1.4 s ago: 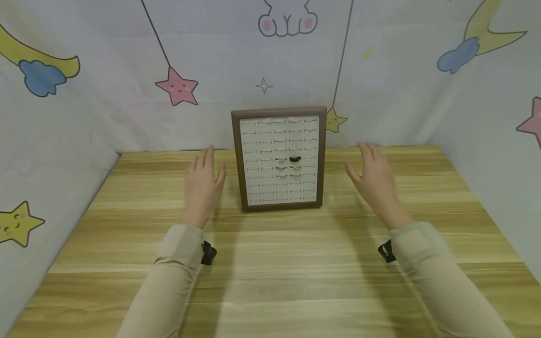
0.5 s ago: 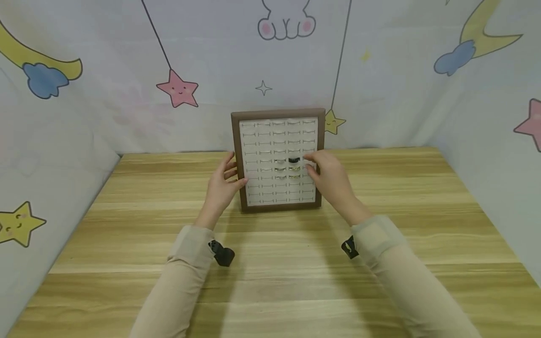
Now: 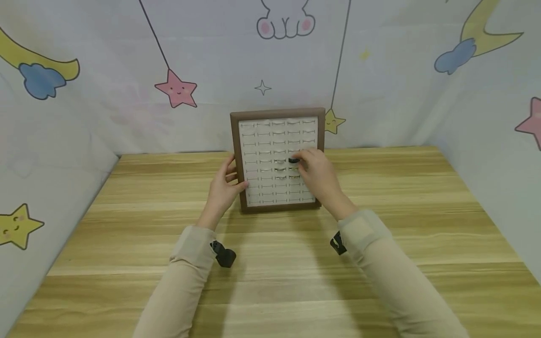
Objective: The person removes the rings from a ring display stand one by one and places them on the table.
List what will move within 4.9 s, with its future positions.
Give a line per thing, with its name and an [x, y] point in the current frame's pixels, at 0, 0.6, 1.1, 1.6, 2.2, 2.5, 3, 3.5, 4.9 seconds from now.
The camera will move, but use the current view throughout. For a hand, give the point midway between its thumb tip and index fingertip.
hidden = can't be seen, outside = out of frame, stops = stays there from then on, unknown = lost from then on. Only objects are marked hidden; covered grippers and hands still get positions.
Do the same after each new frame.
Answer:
black ring: [293, 161] [293, 162] [294, 161] [305, 150] [338, 149] [348, 166] [343, 185] [342, 188] [341, 190]
right hand: [290, 162] [290, 164] [291, 164] [302, 152] [335, 150] [344, 165] [339, 182] [339, 186] [310, 157]

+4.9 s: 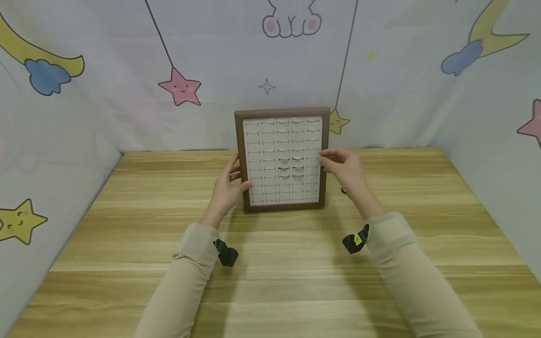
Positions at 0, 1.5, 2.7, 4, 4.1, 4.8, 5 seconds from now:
gold ring: [298, 169] [297, 168] [315, 155] [357, 190] stops
right hand: [314, 157] [294, 170] [313, 155] [354, 187] [354, 187] [355, 185] [353, 178]

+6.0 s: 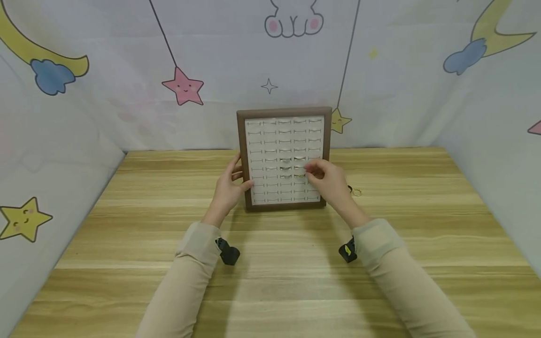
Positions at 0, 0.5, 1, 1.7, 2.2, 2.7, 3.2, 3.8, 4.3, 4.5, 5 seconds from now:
gold ring: [299, 176] [299, 175] [299, 175] [302, 174] [336, 154] [367, 166] [371, 187] [368, 193] stops
right hand: [301, 171] [294, 178] [296, 178] [300, 174] [331, 155] [363, 165] [366, 186] [363, 190] [363, 176] [357, 165] [328, 146]

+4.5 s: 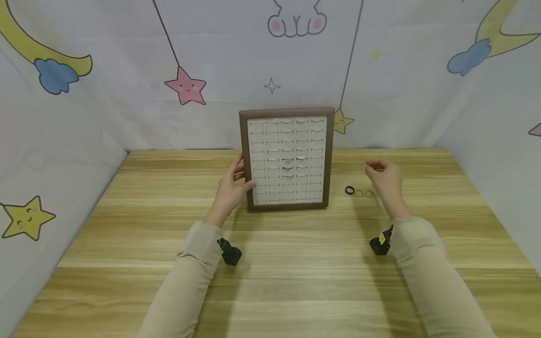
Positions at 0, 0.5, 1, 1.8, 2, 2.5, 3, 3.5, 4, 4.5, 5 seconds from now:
silver ring: [287, 161] [287, 161] [287, 161] [289, 160] [288, 161] [288, 161] [299, 156] [346, 147] [369, 173] [380, 190] [382, 194]
right hand: [360, 165] [330, 147] [297, 156] [284, 163] [284, 164] [285, 165] [296, 156] [341, 146] [363, 169] [373, 187] [377, 190]

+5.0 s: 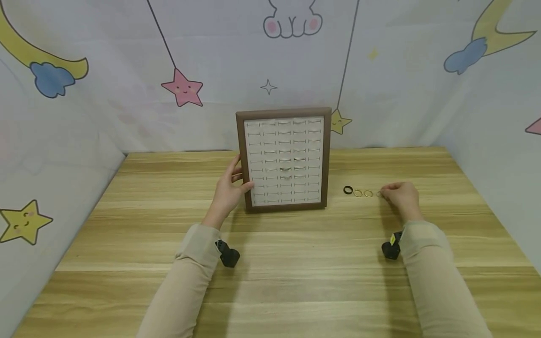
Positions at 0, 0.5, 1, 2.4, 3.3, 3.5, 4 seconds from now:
dark silver ring: [286, 169] [286, 169] [286, 169] [284, 169] [287, 169] [298, 167] [345, 155]
right hand: [375, 190] [369, 170] [338, 147] [279, 172] [286, 170] [295, 165] [338, 153]

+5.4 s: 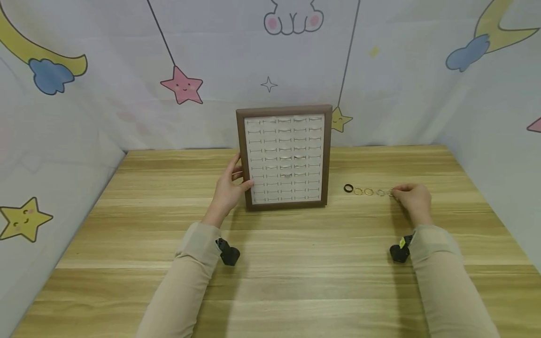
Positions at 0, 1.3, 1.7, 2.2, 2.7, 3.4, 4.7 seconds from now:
thin pale gold ring: [286, 175] [286, 175] [286, 175] [285, 175] [285, 175] [286, 175] [386, 163]
right hand: [387, 190] [321, 157] [291, 172] [281, 177] [280, 177] [281, 177] [380, 160]

